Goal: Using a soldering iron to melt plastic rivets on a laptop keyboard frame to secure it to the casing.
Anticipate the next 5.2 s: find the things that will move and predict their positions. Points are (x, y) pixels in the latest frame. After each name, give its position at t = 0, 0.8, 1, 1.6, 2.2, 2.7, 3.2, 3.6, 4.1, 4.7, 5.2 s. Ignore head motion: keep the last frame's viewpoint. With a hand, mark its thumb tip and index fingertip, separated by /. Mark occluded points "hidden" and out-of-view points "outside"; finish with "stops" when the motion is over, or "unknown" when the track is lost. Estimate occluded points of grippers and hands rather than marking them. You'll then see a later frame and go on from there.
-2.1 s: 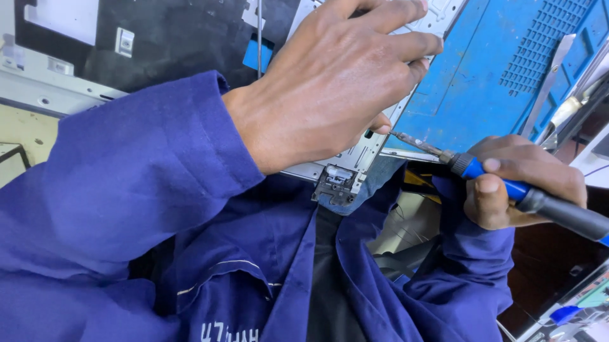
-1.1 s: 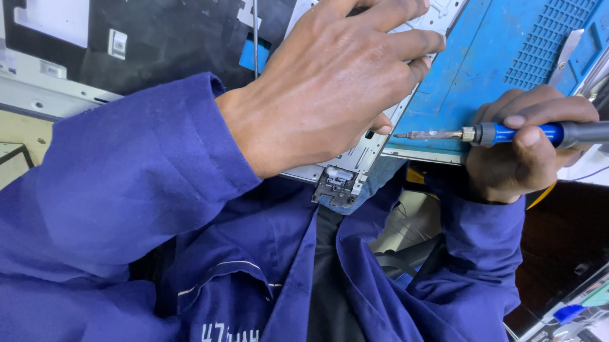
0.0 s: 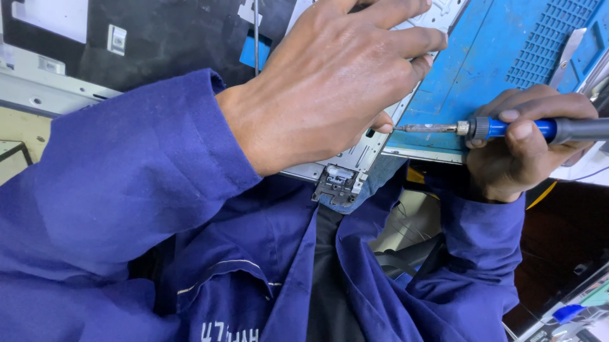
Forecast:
blue and grey soldering iron: (540, 129) (540, 131) (544, 131) (544, 131) (544, 131) (547, 131) (546, 131) (544, 152) (538, 158) (546, 128) (542, 129)
left hand: (386, 120)/(389, 80) (384, 122)/(392, 78) (387, 117)/(389, 80) (385, 121)/(390, 79) (386, 119)/(389, 81) (388, 118)/(388, 80) (390, 117)/(384, 83) (385, 121)/(380, 88) (386, 124)/(380, 88) (385, 122)/(375, 90) (384, 120)/(374, 90)
right hand: (513, 114)/(514, 116) (512, 114)/(516, 118) (517, 116)/(517, 119) (519, 116)/(522, 119) (520, 117)/(520, 119) (526, 120)/(520, 121) (521, 119)/(519, 121) (514, 138)/(529, 135) (501, 140)/(520, 136) (515, 124)/(522, 115) (510, 125)/(515, 118)

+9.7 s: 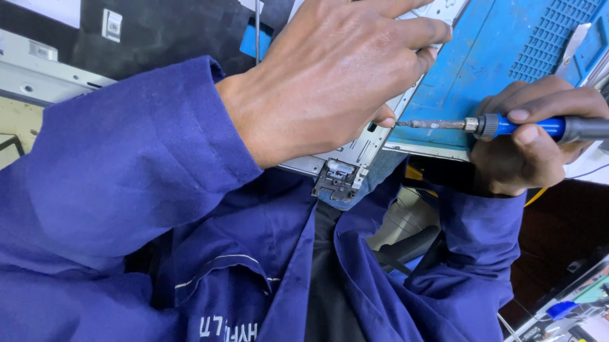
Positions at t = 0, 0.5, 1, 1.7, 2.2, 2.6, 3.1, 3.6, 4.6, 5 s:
blue and grey soldering iron: (550, 127) (535, 128) (503, 132) outside outside outside outside outside outside outside
left hand: (394, 109)/(384, 78) (391, 110)/(383, 78) (382, 112)/(379, 81) (361, 118)/(397, 70) (367, 129)/(403, 83) (370, 138)/(417, 89) (372, 138)/(417, 93) (372, 138)/(417, 92) (373, 136)/(415, 95) (369, 134)/(414, 93)
right hand: (519, 124)/(519, 117) (506, 124)/(508, 115) (479, 128)/(481, 122) outside/(598, 174) outside outside outside outside outside (600, 138)/(600, 131)

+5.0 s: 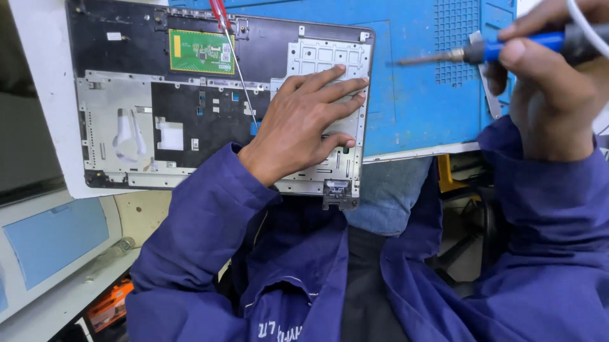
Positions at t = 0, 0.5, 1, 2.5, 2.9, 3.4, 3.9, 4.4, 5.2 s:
blue and grey soldering iron: (550, 44) (466, 102) (460, 108) (464, 111) (464, 112) (463, 114) stops
right hand: (506, 44)/(514, 40) (440, 101)/(442, 105) (434, 110)/(437, 110) (437, 114)/(440, 112) (436, 116)/(441, 112) (437, 116)/(442, 112) (439, 117)/(443, 112) (434, 119)/(437, 115) (435, 121)/(438, 117)

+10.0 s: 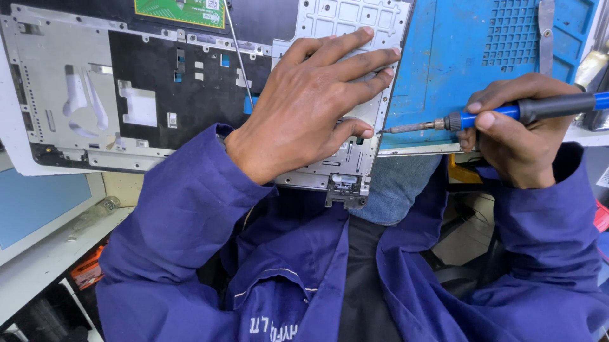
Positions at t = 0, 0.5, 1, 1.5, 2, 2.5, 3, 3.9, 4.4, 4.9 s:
blue and grey soldering iron: (511, 113) (514, 110) (509, 101) (507, 100) (508, 103) (509, 107) (478, 103) (510, 100) stops
left hand: (370, 128)/(390, 74) (371, 127)/(390, 74) (371, 129)/(391, 75) (370, 129)/(389, 76) (370, 129)/(388, 76) (370, 130)/(388, 76) (346, 144)/(362, 92) (380, 133)/(394, 78) (381, 126)/(401, 76) (379, 128)/(402, 72)
right hand: (476, 115)/(478, 108) (478, 112)/(481, 101) (478, 99)/(474, 100) (477, 97)/(475, 98) (476, 101)/(476, 101) (477, 108)/(477, 104) (456, 106)/(452, 110) (487, 99)/(478, 100) (482, 105)/(479, 104) (482, 103)/(477, 102)

